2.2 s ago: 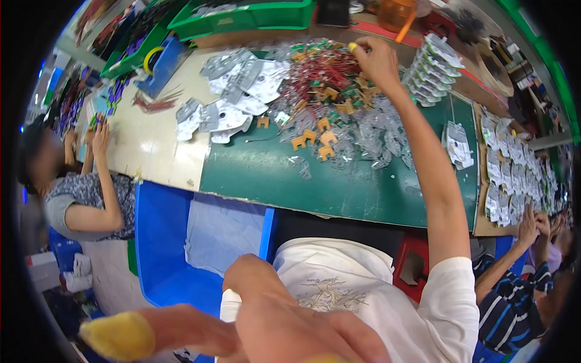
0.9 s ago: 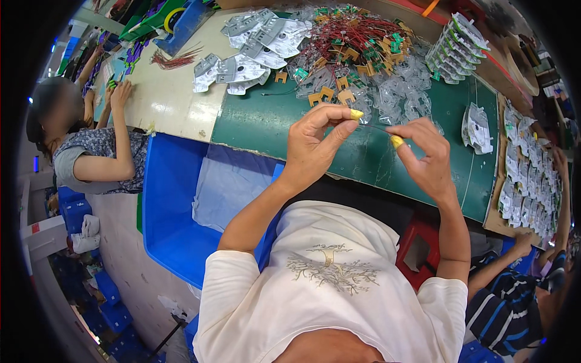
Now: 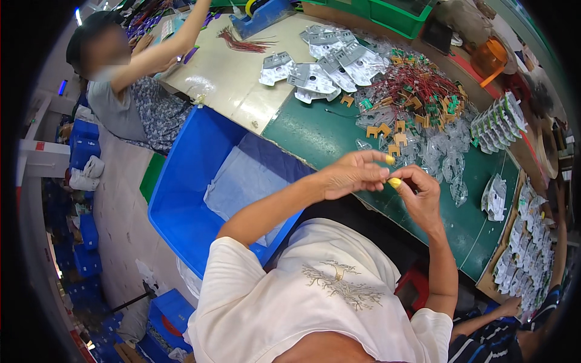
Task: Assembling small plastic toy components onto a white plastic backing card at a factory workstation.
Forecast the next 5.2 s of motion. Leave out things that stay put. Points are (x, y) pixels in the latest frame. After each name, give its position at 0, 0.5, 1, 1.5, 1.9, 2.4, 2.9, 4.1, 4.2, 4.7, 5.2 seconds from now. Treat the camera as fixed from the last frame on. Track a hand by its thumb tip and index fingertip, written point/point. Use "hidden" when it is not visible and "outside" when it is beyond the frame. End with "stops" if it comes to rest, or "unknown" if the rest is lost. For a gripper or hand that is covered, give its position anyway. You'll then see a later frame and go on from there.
white and grey plastic toy shell: (312, 78) (319, 89) (372, 198) (366, 202) (383, 197) (386, 197) (386, 201) (390, 201) (389, 202) (388, 204) (500, 197)
small circuit board with wires: (389, 181) (417, 205) (418, 207) (419, 208) (432, 213) (435, 210) hidden (381, 210) (381, 209) (377, 209) (496, 196)
clear plastic insert: (364, 146) (364, 146) (364, 146) (368, 157) (358, 154) (359, 154) (394, 181) (402, 187) (401, 188) hidden hidden
left hand: (383, 170)/(389, 159) (300, 93)/(314, 88) (345, 203)/(355, 203) (355, 160)/(369, 153) (349, 168)/(362, 160) (338, 167)/(354, 160) (374, 193)/(385, 186) (382, 195)/(406, 175) (382, 195)/(405, 175) (380, 192)/(399, 173) (375, 183)/(386, 165)
right hand: (397, 183)/(397, 178) (416, 185)/(415, 181) (408, 201)/(408, 194) (382, 209)/(378, 199) (400, 205)/(395, 194) (401, 203)/(396, 192) (399, 200)/(398, 192) (392, 220)/(392, 208) (392, 220)/(392, 206) (408, 220)/(414, 211) (507, 218)/(511, 215)

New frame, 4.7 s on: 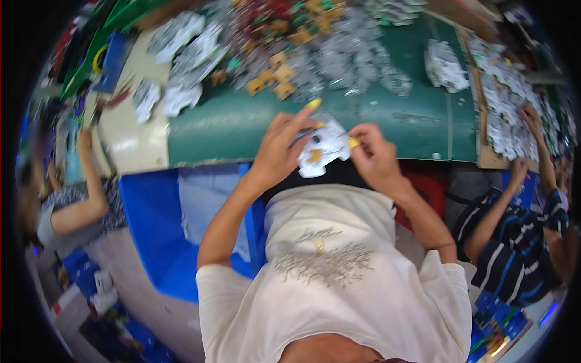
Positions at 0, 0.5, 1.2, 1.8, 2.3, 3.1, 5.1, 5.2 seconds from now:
white and grey plastic toy shell: (321, 145) (451, 64) stops
white and grey plastic toy shell: (199, 49) (199, 49) (199, 49) (199, 49) (199, 49) (199, 49) (332, 148) (331, 148)
small circuit board with wires: (314, 156) (446, 64) hidden hidden hidden hidden hidden hidden
small circuit board with wires: hidden hidden (341, 1) (372, 10) (349, 103) (318, 129) (394, 141) (393, 141)
left hand: (306, 137)/(310, 106) (297, 130)/(294, 106) (302, 132)/(300, 114) (305, 131)/(304, 117) (332, 105)/(333, 83) (308, 124)/(318, 113) (291, 109)/(301, 94) (287, 112)/(296, 97)
right hand: (357, 145)/(357, 132) (472, 81)/(475, 77) outside outside (365, 101)/(358, 83) (325, 133)/(316, 128) (354, 148)/(345, 140) (353, 148)/(345, 140)

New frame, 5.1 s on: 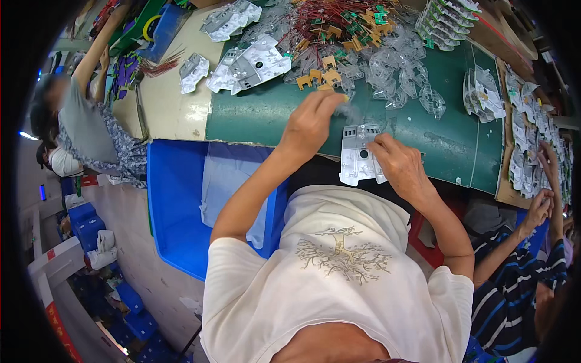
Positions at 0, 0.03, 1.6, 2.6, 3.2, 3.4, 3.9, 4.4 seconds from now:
small circuit board with wires: (421, 157) (421, 157) hidden hidden hidden hidden hidden (361, 164)
clear plastic insert: hidden hidden (382, 85) (321, 121) (363, 133) stops
left hand: (332, 109)/(344, 98) (328, 111)/(339, 99) (371, 81)/(385, 73) (319, 141)/(321, 128) (352, 154)/(357, 145) (354, 151)/(357, 142) (357, 151)/(376, 124) (357, 153)/(378, 125)
right hand: (383, 157)/(377, 148) (383, 157)/(376, 148) (388, 165)/(381, 156) (386, 153)/(375, 144) (380, 148)/(379, 143) (383, 158)/(382, 145) (388, 161)/(384, 148) (381, 179)/(375, 170)

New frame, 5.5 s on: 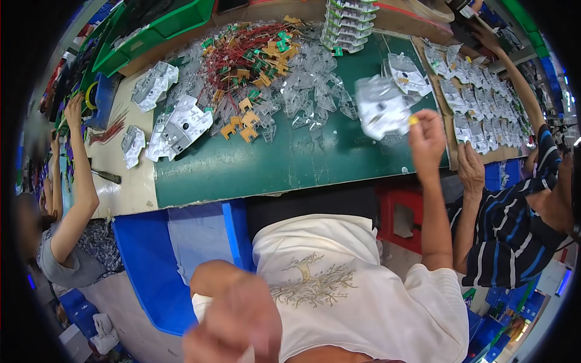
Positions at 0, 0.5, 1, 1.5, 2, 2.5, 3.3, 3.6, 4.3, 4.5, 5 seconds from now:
white and grey plastic toy shell: (382, 108) (419, 71) (413, 68) stops
white and grey plastic toy shell: (186, 124) (186, 124) (186, 124) (186, 124) (186, 124) (186, 124) (187, 123) (199, 127) (270, 175) (271, 176) (288, 169)
small circuit board with wires: hidden hidden (246, 105) (268, 57) (285, 125) (264, 133) (291, 147) (322, 132) (316, 138) (316, 140) hidden
left hand: outside outside outside (255, 147)/(251, 132) (266, 131)/(264, 123) (263, 141)/(254, 127) (197, 155)/(190, 136) (210, 156)/(210, 148) (257, 195)/(264, 189) (247, 143)/(244, 132) (236, 162)/(238, 152)
right hand: (411, 122)/(414, 116) (443, 83)/(445, 80) (240, 87)/(246, 82) (291, 68)/(290, 68) (308, 122)/(298, 115) (282, 141)/(278, 131) (291, 153)/(288, 150) (315, 138)/(311, 135) (283, 170)/(276, 165) (287, 170)/(278, 166) (309, 164)/(295, 159)

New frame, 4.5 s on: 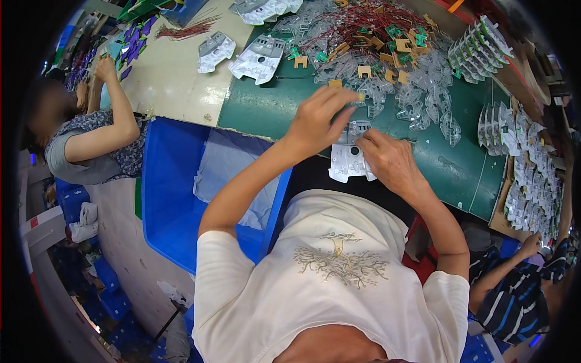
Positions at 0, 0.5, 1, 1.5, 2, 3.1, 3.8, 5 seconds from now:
white and grey plastic toy shell: (353, 151) (371, 152) (374, 155) (375, 157) (377, 157) (387, 161) (516, 126) (520, 128)
small circuit board with wires: (410, 141) hidden hidden hidden hidden (375, 162) (505, 120) hidden
clear plastic insert: hidden (332, 128) (373, 132) (377, 133) (385, 136) hidden hidden hidden
left hand: (350, 109)/(355, 98) (328, 121)/(337, 113) (352, 152)/(359, 141) (364, 152)/(371, 142) (367, 151)/(392, 127) (371, 146)/(392, 119) (357, 133)/(363, 119) (368, 136)/(371, 126)
right hand: (370, 153)/(365, 146) (391, 158)/(383, 147) (391, 155)/(383, 145) (390, 147)/(390, 142) (391, 167)/(393, 152) (411, 175)/(415, 165) (522, 146)/(525, 144) outside

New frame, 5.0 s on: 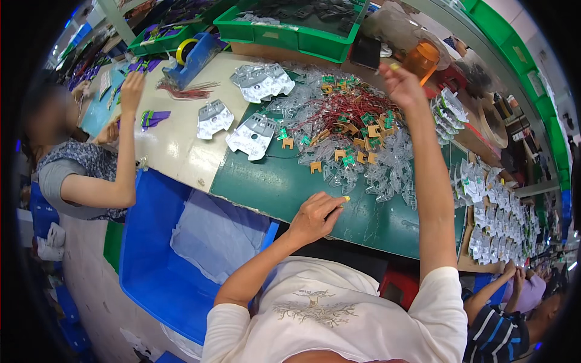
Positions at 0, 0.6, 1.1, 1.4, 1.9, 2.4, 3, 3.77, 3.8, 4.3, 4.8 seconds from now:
white and grey plastic toy shell: (253, 136) (253, 136) (253, 136) (253, 136) (253, 136) (263, 154) (333, 222) (344, 229) stops
small circuit board with wires: (379, 76) (359, 187) (356, 206) (344, 208) (327, 211) (369, 215) (379, 214) (394, 229) (394, 229) hidden hidden
clear plastic insert: hidden hidden hidden hidden hidden hidden hidden (327, 185) (327, 186) (349, 210) (352, 213)
left hand: (340, 210)/(342, 201) (340, 195)/(341, 178) (342, 205)/(343, 197) (340, 212)/(336, 199) (323, 208)/(325, 196) (256, 174)/(258, 168) (328, 242)/(329, 231) (322, 200)/(325, 192) (322, 202)/(325, 195) (333, 228)/(342, 219) (337, 226)/(346, 206)
right hand: (391, 65)/(388, 64) (388, 173)/(381, 169) (375, 212)/(377, 202) (353, 215)/(352, 209) (333, 211)/(330, 208) (367, 211)/(366, 206) (345, 222)/(345, 219) (361, 230)/(354, 222) (361, 230)/(354, 222) (358, 227)/(355, 221) (360, 240)/(361, 226)

